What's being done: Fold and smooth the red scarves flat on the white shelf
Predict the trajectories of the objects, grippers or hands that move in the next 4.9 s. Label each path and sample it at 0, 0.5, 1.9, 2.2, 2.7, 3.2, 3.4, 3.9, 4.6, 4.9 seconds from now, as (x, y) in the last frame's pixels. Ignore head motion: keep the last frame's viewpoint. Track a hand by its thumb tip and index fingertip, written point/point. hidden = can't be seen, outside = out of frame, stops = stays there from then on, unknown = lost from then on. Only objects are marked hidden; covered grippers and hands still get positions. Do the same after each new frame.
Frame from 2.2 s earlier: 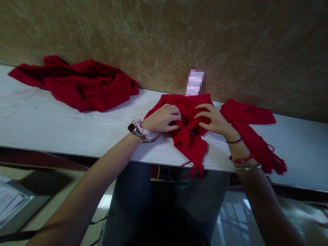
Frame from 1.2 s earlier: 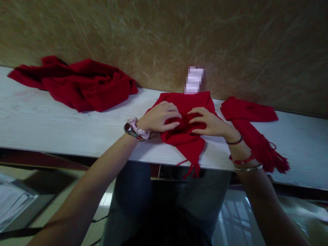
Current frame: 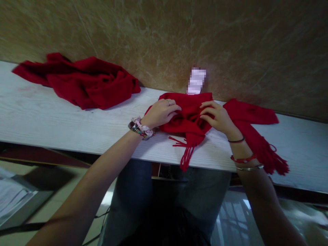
red fringed scarf: (184, 116) (186, 116) (184, 116) (188, 116) (174, 117) (161, 117) (161, 119) (160, 119) (162, 119) (166, 121)
left hand: (176, 112)/(179, 111) (179, 118)/(185, 119) (173, 104)/(176, 103) (169, 108)/(169, 98) (154, 99)/(158, 94) (166, 107)/(168, 100) (165, 113)/(165, 106) (168, 107)/(170, 98) (167, 105)/(170, 97) (172, 111)/(175, 103)
right hand: (201, 115)/(200, 117) (199, 122)/(195, 118) (196, 123)/(191, 124) (233, 100)/(228, 98) (196, 121)/(194, 111) (194, 126)/(189, 122) (195, 122)/(191, 122) (197, 116)/(194, 116) (190, 121)/(189, 120) (213, 100)/(210, 104)

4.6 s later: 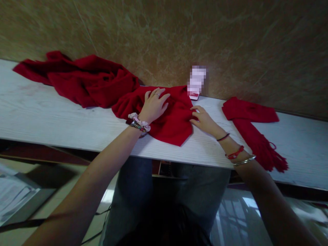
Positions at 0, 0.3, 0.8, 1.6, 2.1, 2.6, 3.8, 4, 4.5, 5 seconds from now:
red fringed scarf: (162, 118) (166, 119) (166, 119) (149, 115) (139, 108) stops
left hand: (167, 103)/(170, 95) (172, 109)/(175, 101) (171, 104)/(176, 100) (133, 101)/(137, 99) (172, 113)/(174, 106) (169, 115)/(171, 107) (168, 109)/(170, 107) (165, 114)/(170, 113) (174, 121)/(174, 119) (173, 110)/(175, 108)
right hand: (190, 119)/(189, 118) (212, 98)/(210, 102) (200, 117)/(197, 116) (214, 110)/(207, 108) (201, 112)/(201, 111) (203, 110)/(199, 110) (202, 107)/(197, 107) (193, 120)/(193, 122) (197, 115)/(198, 115) (198, 114)/(200, 114)

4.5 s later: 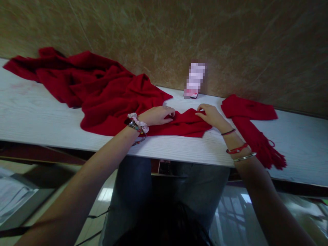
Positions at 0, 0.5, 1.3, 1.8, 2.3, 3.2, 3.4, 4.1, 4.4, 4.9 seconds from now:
red fringed scarf: (135, 107) (135, 107) (152, 116) (157, 111) (162, 103) (147, 106) (146, 105) (145, 104) (145, 105) (142, 104)
left hand: (172, 120)/(172, 118) (171, 109)/(173, 106) (159, 90)/(158, 91) (157, 89)/(157, 91) (159, 59)/(156, 66) (176, 116)/(176, 109) (173, 115)/(175, 108) (174, 121)/(176, 115) (172, 120)/(176, 114) (168, 110)/(178, 108)
right hand: (196, 114)/(197, 114) (197, 112)/(199, 112) (208, 111)/(217, 112) (227, 93)/(230, 97) (288, 70)/(290, 78) (189, 120)/(187, 112) (191, 119)/(190, 111) (191, 127)/(186, 117) (193, 130)/(186, 119) (197, 124)/(191, 124)

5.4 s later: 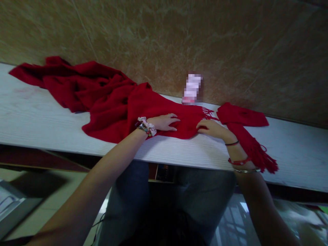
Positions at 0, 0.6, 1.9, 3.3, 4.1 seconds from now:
left hand: (176, 130)/(181, 121) (179, 130)/(185, 128) (180, 120)/(180, 120) (179, 120)/(179, 120) (182, 123)/(180, 126)
right hand: (198, 131)/(196, 131) (197, 134)/(191, 126) (202, 120)/(200, 114) (202, 119)/(199, 115) (200, 120)/(195, 118)

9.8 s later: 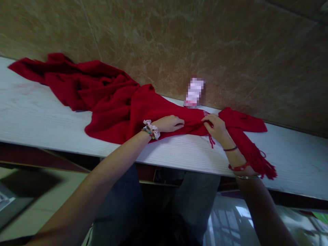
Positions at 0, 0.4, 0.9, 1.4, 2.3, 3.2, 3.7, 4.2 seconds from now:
left hand: (182, 127)/(181, 128) (182, 127)/(181, 128) (182, 126)/(181, 128) (182, 131)/(181, 134) (183, 132)/(186, 125) (180, 122)/(179, 115) stops
right hand: (205, 122)/(201, 123) (205, 122)/(201, 123) (205, 122)/(201, 123) (211, 121)/(208, 117) (196, 129)/(195, 121) (186, 123)/(190, 116) stops

